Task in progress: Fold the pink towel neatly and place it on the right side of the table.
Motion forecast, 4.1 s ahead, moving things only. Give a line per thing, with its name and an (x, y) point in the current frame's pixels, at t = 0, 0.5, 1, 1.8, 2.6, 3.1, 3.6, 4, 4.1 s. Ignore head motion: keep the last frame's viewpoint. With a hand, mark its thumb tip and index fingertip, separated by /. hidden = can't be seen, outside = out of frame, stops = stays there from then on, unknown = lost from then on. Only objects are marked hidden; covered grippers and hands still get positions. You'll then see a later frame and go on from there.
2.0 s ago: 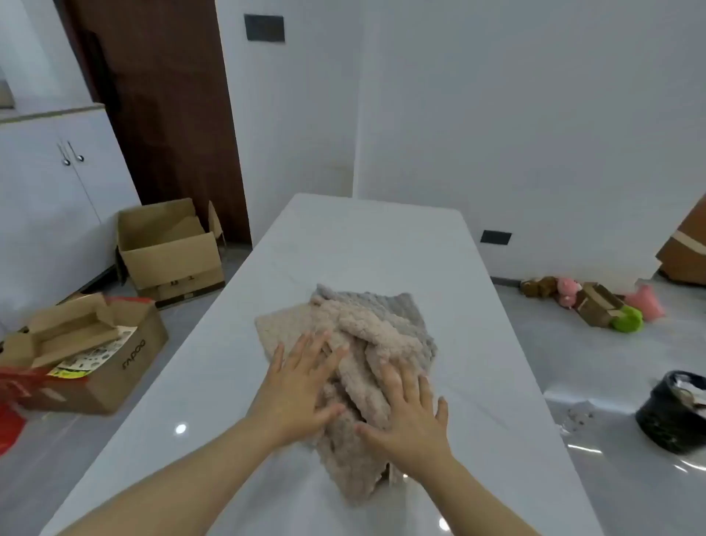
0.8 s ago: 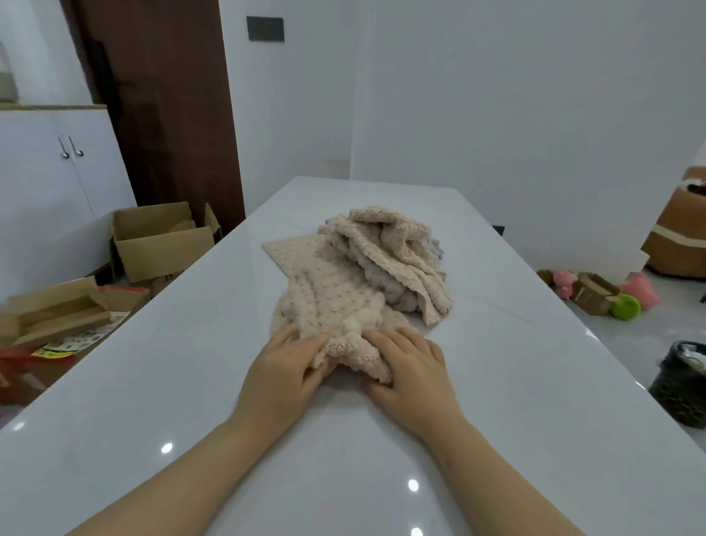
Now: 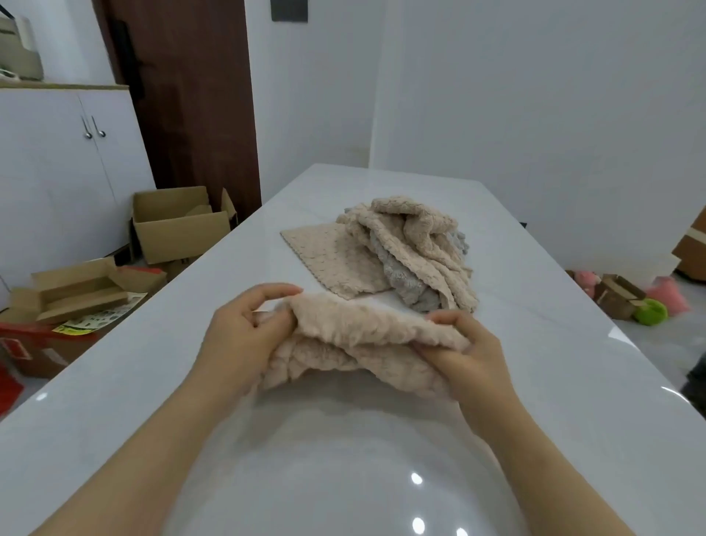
pink shell-textured towel: (355, 343) (351, 408) (369, 393) (355, 382) (358, 357) (354, 359) (358, 345) (354, 358) (361, 369)
left hand: (294, 303)/(304, 290) (286, 309)/(278, 313) (276, 310)/(263, 291) (343, 395)/(345, 331) (296, 346)/(297, 335) (339, 383)/(345, 336) (325, 387)/(336, 336) (305, 340)/(315, 329) (298, 328)/(310, 351)
right hand: (400, 347)/(415, 326) (412, 349)/(424, 322) (442, 342)/(457, 308) (378, 384)/(384, 342) (376, 403)/(377, 354) (413, 367)/(417, 347) (383, 397)/(394, 345) (420, 357)/(422, 375) (422, 365)/(419, 393)

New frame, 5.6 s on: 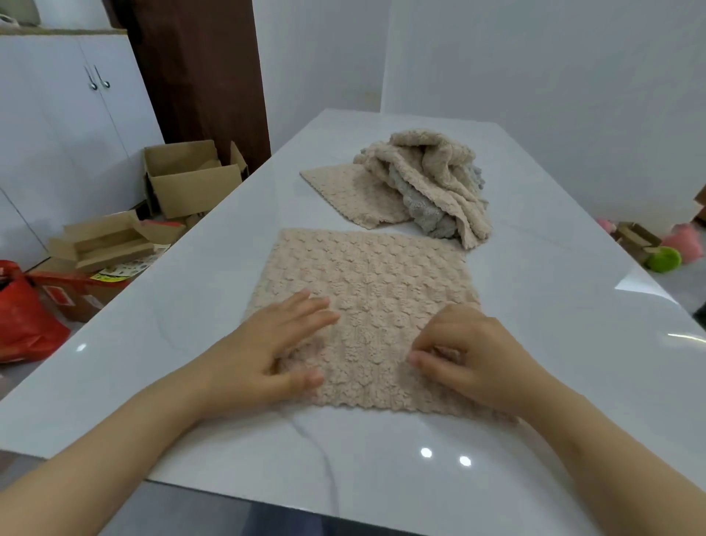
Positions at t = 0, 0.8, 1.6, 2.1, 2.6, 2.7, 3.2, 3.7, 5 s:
pink shell-textured towel: (370, 318) (368, 275) (368, 297) (371, 286) (371, 289) (372, 290) (370, 284) (370, 287) (380, 284)
left hand: (325, 378)/(344, 310) (286, 253)/(301, 237) (286, 254)/(294, 247) (298, 238)/(297, 236) (294, 240)/(298, 234) (295, 242)/(298, 239) (294, 235)/(297, 223) (283, 238)/(284, 229) (376, 268)/(361, 224)
right hand: (403, 354)/(409, 356) (442, 270)/(444, 247) (446, 285)/(461, 298) (446, 259)/(465, 269) (453, 253)/(453, 256) (452, 255)/(451, 253) (451, 246)/(451, 246) (460, 247)/(458, 238) (456, 250)/(457, 211)

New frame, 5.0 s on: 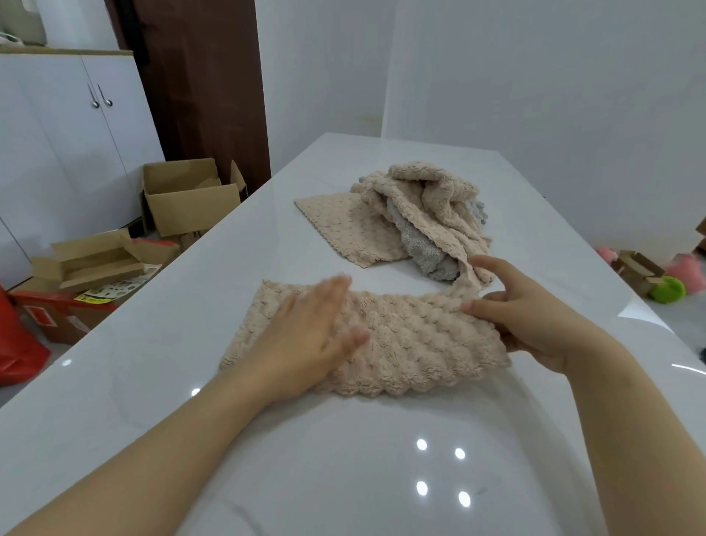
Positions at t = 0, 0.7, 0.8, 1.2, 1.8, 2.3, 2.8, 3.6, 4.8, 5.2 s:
pink shell-textured towel: (373, 340) (297, 340) (301, 337) (303, 337) (303, 333) (288, 335) (292, 336) (301, 339) (562, 368) (593, 311)
left hand: (367, 328)/(353, 269) (259, 261)/(264, 274) (275, 275)/(270, 272) (286, 291)/(272, 291) (291, 303)/(272, 265) (246, 309)/(262, 303) (276, 283)/(283, 258) (296, 321)/(240, 300) (597, 367)/(537, 350) (618, 311)/(572, 300)
right hand: (459, 304)/(459, 258) (286, 248)/(292, 225) (312, 247)/(313, 231) (330, 277)/(327, 267) (334, 280)/(323, 268) (315, 297)/(309, 291) (320, 298)/(319, 277) (306, 315)/(354, 286) (625, 344)/(592, 329) (641, 285)/(617, 279)

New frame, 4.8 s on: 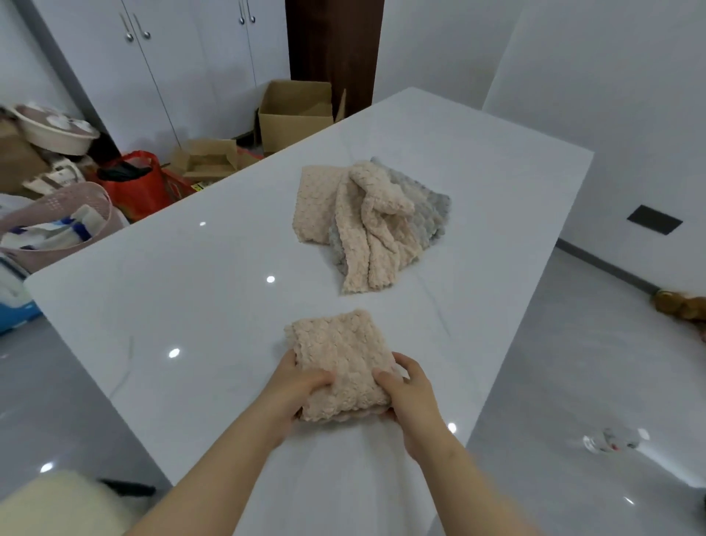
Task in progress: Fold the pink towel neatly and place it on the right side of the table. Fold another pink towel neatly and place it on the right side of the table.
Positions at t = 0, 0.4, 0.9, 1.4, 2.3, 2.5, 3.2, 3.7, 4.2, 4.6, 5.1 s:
pink shell-textured towel: (343, 365) (425, 345) (514, 273) (526, 185) (538, 171) (543, 167) stops
left hand: (337, 371)/(324, 344) (420, 352)/(403, 329) (509, 277)/(493, 264) (524, 183)/(517, 174) (541, 169)/(518, 168) (539, 159)/(515, 157) (526, 183)/(518, 175) (508, 260)/(510, 251) (389, 316)/(393, 306) (346, 353)/(349, 340) (297, 324)/(308, 315)
right hand: (373, 369)/(382, 352) (464, 344)/(463, 332) (552, 270)/(544, 261) (553, 180)/(549, 173) (559, 162)/(555, 156) (560, 150)/(554, 144) (547, 180)/(545, 171) (531, 262)/(523, 253) (416, 324)/(412, 314) (385, 354)/(380, 344) (339, 339)/(338, 329)

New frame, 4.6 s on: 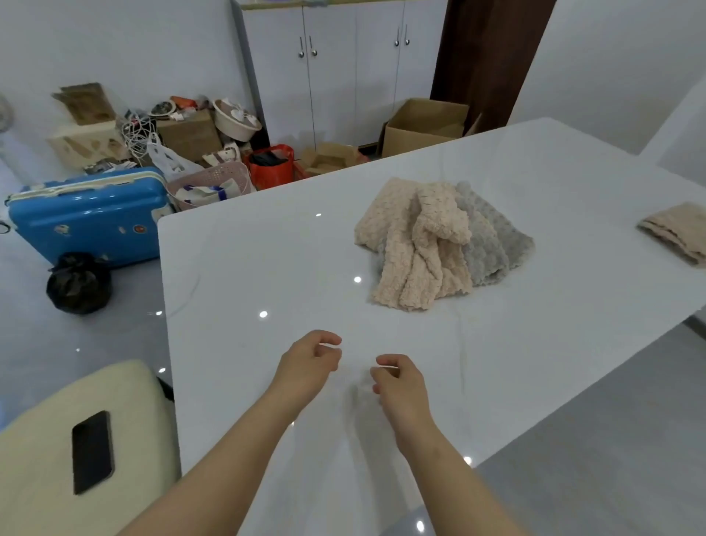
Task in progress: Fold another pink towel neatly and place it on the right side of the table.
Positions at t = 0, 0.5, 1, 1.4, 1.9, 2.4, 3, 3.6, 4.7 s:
pink checker-textured towel: (428, 245) (428, 245) (428, 245) (439, 248) (389, 242) (339, 259) (312, 288) (308, 302) (315, 305)
left hand: (335, 351)/(343, 341) (307, 310)/(318, 306) (350, 268)/(359, 265) (381, 265)/(402, 255) (325, 233)/(333, 235) (277, 225)/(287, 231) (284, 248)/(288, 247) (290, 237)/(304, 231) (303, 228)/(316, 219)
right hand: (374, 368)/(373, 357) (339, 338)/(343, 329) (377, 302)/(389, 295) (382, 283)/(395, 278) (329, 258)/(323, 255) (312, 262)/(317, 265) (314, 269)/(319, 278) (317, 275)/(337, 274) (337, 284)/(362, 279)

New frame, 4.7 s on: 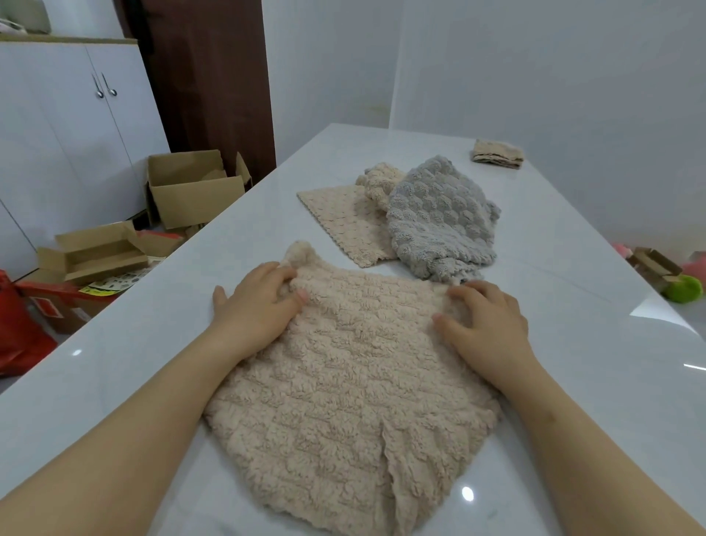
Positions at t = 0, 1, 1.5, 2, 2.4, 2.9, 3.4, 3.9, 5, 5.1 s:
pink checker-textured towel: (355, 387) (354, 375) (360, 370) (371, 350) (373, 344) (353, 372) (355, 348) (356, 345) (323, 345) (324, 341)
left hand: (303, 282)/(296, 265) (295, 492)/(326, 412) (311, 507)/(336, 397) (283, 383)/(301, 369) (251, 361)/(273, 344) (240, 347)/(251, 346) (256, 281)/(253, 284) (267, 286)/(265, 285) (235, 279)/(219, 288) (233, 275)/(217, 287)
right hand: (436, 308)/(445, 283) (411, 405)/(391, 380) (408, 402)/(406, 397) (448, 343)/(461, 359) (465, 325)/(470, 339) (460, 329)/(466, 338) (466, 295)/(471, 306) (453, 305)/(455, 311) (421, 283)/(419, 286) (426, 277)/(428, 286)

